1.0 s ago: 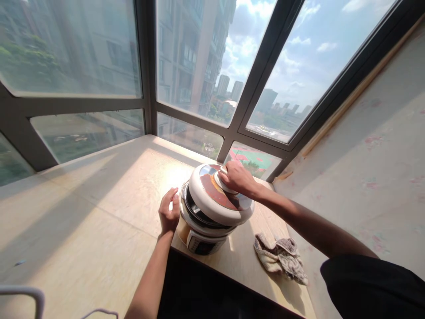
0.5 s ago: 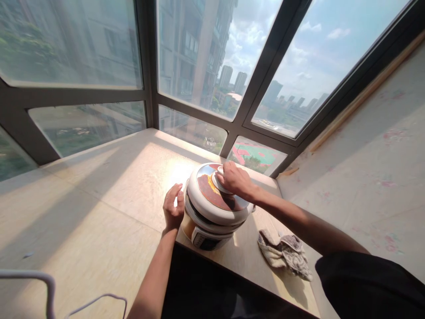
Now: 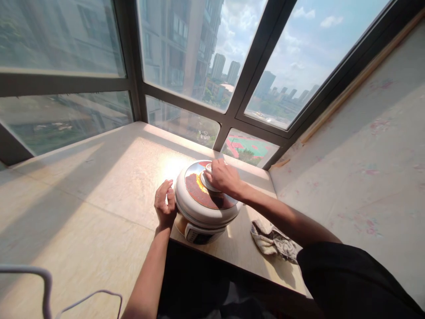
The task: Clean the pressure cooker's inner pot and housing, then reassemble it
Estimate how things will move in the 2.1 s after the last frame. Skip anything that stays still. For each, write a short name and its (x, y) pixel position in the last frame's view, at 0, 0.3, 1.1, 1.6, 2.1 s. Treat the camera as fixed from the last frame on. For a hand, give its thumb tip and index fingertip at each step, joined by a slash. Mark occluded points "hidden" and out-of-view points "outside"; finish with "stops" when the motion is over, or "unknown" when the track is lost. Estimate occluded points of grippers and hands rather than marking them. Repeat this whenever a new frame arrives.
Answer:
left hand: (171, 192)/(174, 183) (170, 191)/(172, 183) (171, 179)/(166, 174) (171, 179)/(172, 173) (172, 179)/(173, 173)

